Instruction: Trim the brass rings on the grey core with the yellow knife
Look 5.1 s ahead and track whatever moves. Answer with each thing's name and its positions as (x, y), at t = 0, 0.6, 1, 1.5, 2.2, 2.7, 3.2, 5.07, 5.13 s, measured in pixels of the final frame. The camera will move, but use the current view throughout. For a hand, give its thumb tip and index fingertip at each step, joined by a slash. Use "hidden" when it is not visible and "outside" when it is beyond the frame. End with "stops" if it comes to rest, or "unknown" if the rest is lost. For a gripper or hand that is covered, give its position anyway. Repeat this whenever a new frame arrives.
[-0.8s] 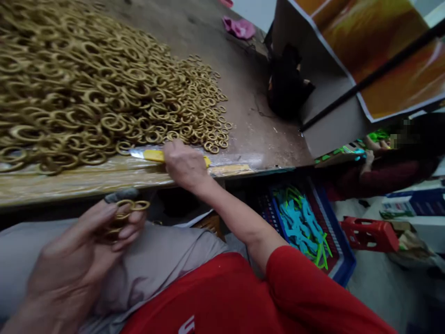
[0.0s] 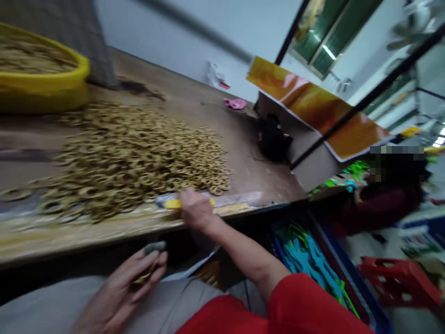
yellow utility knife: (175, 204) (182, 223) (193, 236) (193, 250) (195, 193) (175, 212) (168, 240) (194, 241) (203, 238)
handful of brass rings: (145, 274) (128, 277) (146, 297) (136, 283) (133, 261) (127, 262) hidden hidden (153, 290)
brass ring: hidden (158, 247) (164, 259) (169, 250) hidden hidden hidden hidden hidden
brass ring: hidden hidden hidden hidden hidden (144, 230) (133, 242) hidden hidden
left hand: (167, 258)/(163, 258) (138, 245)/(146, 253) (161, 265)/(167, 269) (173, 258)/(172, 264) (147, 240)/(148, 244) (139, 238)/(151, 233) (131, 251)/(136, 256) unknown
right hand: (187, 200)/(185, 202) (160, 238)/(175, 244) (169, 252)/(176, 258) (198, 245)/(191, 250) (197, 193)/(198, 195) (150, 225)/(159, 229) (173, 235)/(164, 240) (170, 257)/(169, 258) (177, 256)/(174, 257)

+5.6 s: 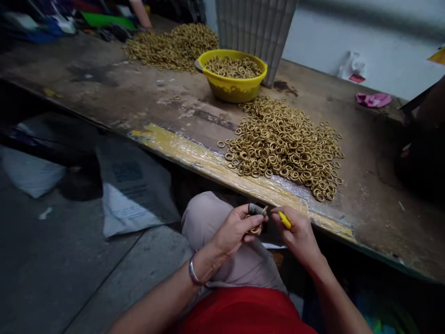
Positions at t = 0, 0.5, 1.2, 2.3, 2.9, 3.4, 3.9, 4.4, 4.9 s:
yellow utility knife: (284, 219) (273, 220) (291, 178) (284, 204) (285, 205) (273, 220) (264, 205) (262, 173) (278, 171)
handful of brass rings: (254, 229) (251, 220) hidden hidden hidden hidden hidden hidden hidden
left hand: (266, 218)/(264, 219) (263, 215)/(263, 216) (271, 235)/(267, 224) (261, 202)/(259, 211) (260, 206)/(260, 217) (264, 216)/(261, 218) (251, 203)/(250, 209) (253, 194)/(250, 198) (245, 176)/(244, 184)
right hand: (277, 219)/(270, 217) (279, 217)/(271, 215) (297, 181)/(293, 179) (262, 209)/(263, 210) (265, 206)/(265, 214) (278, 218)/(271, 219) (269, 200)/(266, 202) (270, 172)/(264, 170) (263, 174)/(266, 181)

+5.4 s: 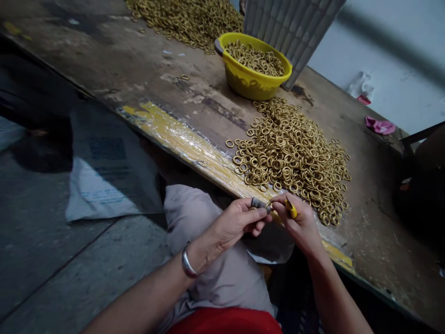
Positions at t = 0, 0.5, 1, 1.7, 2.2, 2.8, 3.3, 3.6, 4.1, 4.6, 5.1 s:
yellow utility knife: (291, 210) (277, 219) (293, 215) (294, 223) (282, 234) (276, 199) (282, 208) (283, 217) (276, 235) (278, 195) (277, 189)
handful of brass rings: hidden hidden hidden hidden hidden hidden hidden (239, 244) (249, 235) (246, 233) (243, 231)
brass ring: (270, 206) (269, 208) (268, 223) (265, 224) (265, 223) (267, 234) hidden hidden hidden hidden hidden
left hand: (272, 211)/(268, 213) (268, 222)/(264, 229) (271, 231)/(264, 235) (270, 229)/(264, 229) (272, 233)/(264, 233) (273, 246)/(262, 245) (252, 207)/(246, 210) (263, 229)/(258, 233) (270, 236)/(261, 240) (269, 228)/(260, 233) (261, 214)/(255, 222)
right hand: (277, 205)/(271, 208) (288, 216)/(278, 211) (272, 220)/(265, 218) (272, 223)/(268, 220) (283, 233)/(270, 224) (283, 203)/(275, 198) (267, 211)/(272, 221) (264, 223)/(270, 231) (281, 237)/(272, 234) (288, 200)/(279, 192) (286, 191)/(283, 191)

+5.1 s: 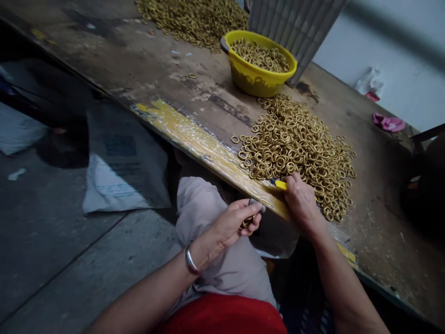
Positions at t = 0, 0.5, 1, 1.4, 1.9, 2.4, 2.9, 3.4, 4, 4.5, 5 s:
yellow utility knife: (280, 185) (304, 205) (302, 215) (279, 224) (303, 189) (307, 181) (292, 209) (280, 232) (308, 208) (301, 233) (296, 233)
handful of brass rings: (247, 222) (256, 224) (255, 242) (251, 222) (254, 231) (251, 220) (248, 211) (246, 229) (251, 250) (244, 236) (243, 236)
brass ring: hidden (278, 205) (276, 218) (270, 214) (272, 228) hidden hidden hidden hidden hidden hidden
left hand: (264, 206)/(258, 214) (273, 206)/(269, 208) (279, 229)/(277, 227) (275, 223)/(266, 226) (275, 239)/(269, 242) (268, 204)/(266, 213) (268, 210)/(265, 211) (272, 231)/(264, 228) (279, 269)/(269, 266) (267, 237)/(264, 239) (265, 238)/(262, 240)
right hand: (289, 187)/(286, 187) (285, 205)/(288, 216) (282, 215)/(278, 218) (284, 223)/(272, 215) (302, 190)/(298, 185) (289, 181)/(291, 188) (274, 206)/(273, 218) (284, 234)/(272, 230) (306, 212)/(302, 213) (280, 229)/(272, 222) (274, 232)/(268, 230)

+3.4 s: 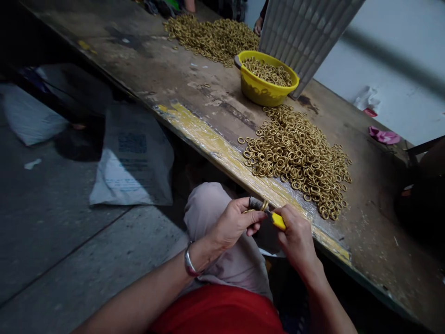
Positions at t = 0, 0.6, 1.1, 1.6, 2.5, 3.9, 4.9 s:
yellow utility knife: (278, 221) (305, 204) (296, 218) (292, 217) (274, 224) (269, 173) (278, 200)
handful of brass rings: (248, 212) (252, 228) (246, 218) (246, 219) (244, 217) hidden hidden
left hand: (271, 213)/(264, 214) (276, 244)/(267, 242) (267, 219)/(264, 223) (265, 220)/(262, 224) (263, 220)/(259, 222) (267, 230)/(271, 231) (260, 208)/(256, 215)
right hand: (282, 223)/(271, 219) (303, 207)/(299, 208) (278, 214)/(272, 209) (272, 215)/(268, 214) (286, 221)/(275, 219) (271, 175)/(269, 176) (265, 197)/(270, 205)

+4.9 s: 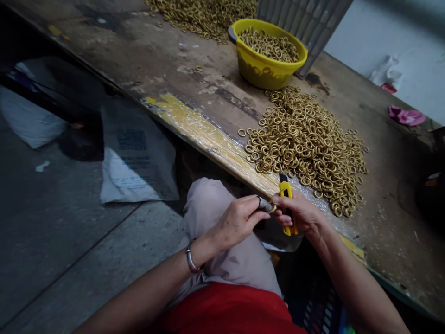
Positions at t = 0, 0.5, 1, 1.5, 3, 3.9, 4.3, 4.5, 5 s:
yellow utility knife: (286, 202) (278, 217) (292, 182) (288, 169) (288, 197) (292, 221) (283, 226) (278, 225) (310, 201)
brass ring: (272, 208) (268, 204) (277, 224) hidden hidden hidden hidden hidden hidden
brass ring: hidden hidden hidden hidden hidden (266, 218) (267, 214) (270, 212) (279, 236)
left hand: (267, 212)/(262, 220) (268, 213)/(264, 216) (275, 228)/(267, 236) (252, 187)/(256, 193) (274, 224)/(270, 223) (267, 223)/(261, 224) (266, 221)/(261, 223) (267, 220)/(260, 224) (277, 241)/(270, 248)
right hand: (272, 200)/(277, 207) (284, 219)/(276, 217) (294, 189)/(289, 186) (276, 168)/(273, 170) (299, 206)/(292, 203) (269, 220)/(266, 222) (284, 227)/(272, 219) (283, 227)/(271, 219) (314, 210)/(306, 204)

